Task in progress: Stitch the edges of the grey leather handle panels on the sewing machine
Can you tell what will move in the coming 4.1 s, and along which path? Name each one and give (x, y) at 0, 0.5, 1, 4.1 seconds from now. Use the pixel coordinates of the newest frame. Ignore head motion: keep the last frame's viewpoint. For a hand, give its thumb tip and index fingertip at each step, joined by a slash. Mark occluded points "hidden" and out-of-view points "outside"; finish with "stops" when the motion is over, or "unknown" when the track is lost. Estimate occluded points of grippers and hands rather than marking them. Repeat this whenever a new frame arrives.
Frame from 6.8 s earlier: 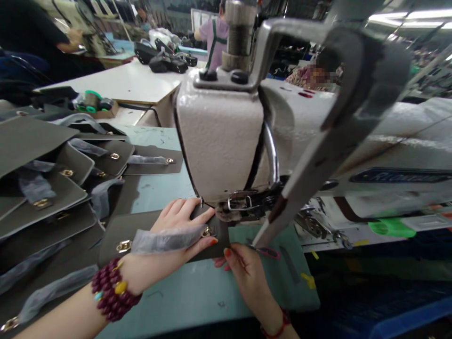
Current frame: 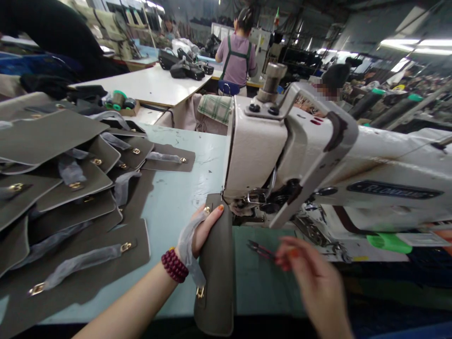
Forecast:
grey leather panel with wrapped handle: (215, 266) (217, 264) (191, 270) (196, 197)
grey leather panel with wrapped handle: (83, 268) (83, 268) (83, 268) outside
left hand: (223, 204)/(228, 204) (224, 204)/(230, 202) (201, 212)/(206, 209) outside

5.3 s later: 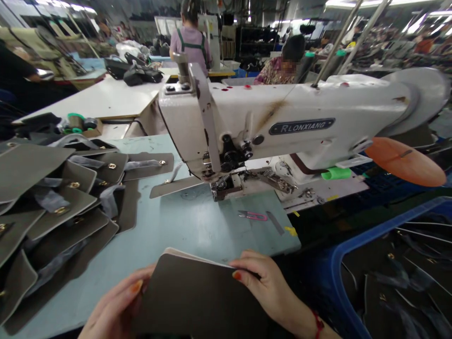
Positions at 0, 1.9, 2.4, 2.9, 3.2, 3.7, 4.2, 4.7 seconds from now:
grey leather panel with wrapped handle: (201, 299) (199, 304) (193, 302) (193, 303) (195, 303) (140, 291) (197, 252) (184, 204)
right hand: (233, 273)/(227, 272) (212, 273)/(199, 275) (200, 275)/(186, 274) (199, 275)/(193, 285) (195, 273)/(191, 284) (227, 245)/(227, 244) (209, 273)/(220, 289) (204, 224)/(209, 242)

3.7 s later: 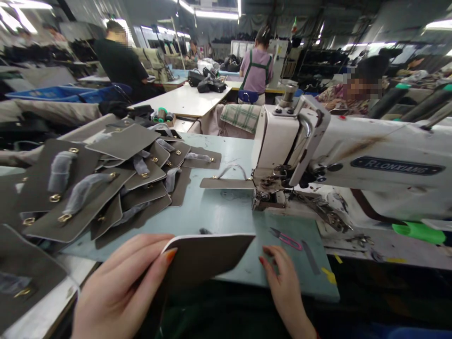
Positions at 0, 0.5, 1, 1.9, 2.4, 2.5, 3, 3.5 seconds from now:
grey leather panel with wrapped handle: (203, 262) (224, 251) (226, 207) (237, 198) (237, 196) (236, 195) (237, 196) (232, 189)
left hand: (175, 259)/(185, 250) (213, 289)/(210, 272) (240, 218)/(239, 223) (254, 191)/(252, 187) (252, 200)/(248, 205) (254, 199)/(250, 205) (255, 195)/(252, 198) (252, 191)/(251, 193)
right hand: (262, 257)/(259, 256) (237, 276)/(242, 297) (245, 227)/(246, 246) (256, 200)/(248, 217) (255, 201)/(248, 213) (255, 201)/(249, 215) (256, 197)/(246, 214) (252, 201)/(245, 213)

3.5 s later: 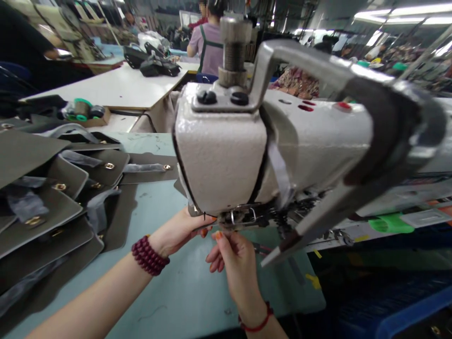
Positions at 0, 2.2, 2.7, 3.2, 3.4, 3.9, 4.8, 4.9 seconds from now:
grey leather panel with wrapped handle: (194, 209) (190, 245) (190, 245) (190, 245) (190, 245) (153, 251) (155, 253) (158, 252)
pink thread snips: (263, 250) (279, 257) (202, 228) (269, 249) (270, 251) (273, 256) stops
right hand: (219, 231)/(211, 248) (279, 263)/(275, 254) (208, 233)/(209, 237) (271, 248)/(266, 247) (255, 244)/(246, 242) (223, 239)/(221, 257) (229, 231)/(222, 249) (230, 232)/(223, 249)

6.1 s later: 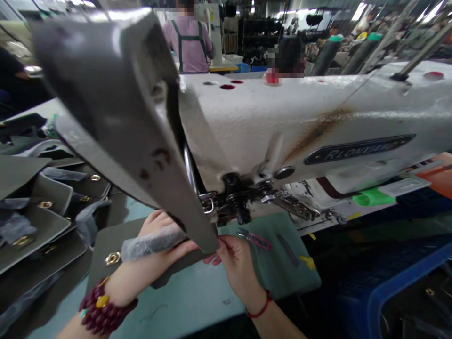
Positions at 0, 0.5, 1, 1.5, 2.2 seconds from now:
grey leather panel with wrapped handle: (152, 250) (152, 249) (142, 242) (161, 233) (171, 240)
left hand: (198, 237)/(189, 237) (202, 232)/(199, 223) (200, 220)/(201, 216) (190, 219)/(189, 217) (206, 232)/(207, 246)
right hand: (215, 237)/(206, 252) (213, 236)/(205, 255) (213, 229)/(206, 247) (210, 218)/(211, 242) (211, 220)/(216, 243)

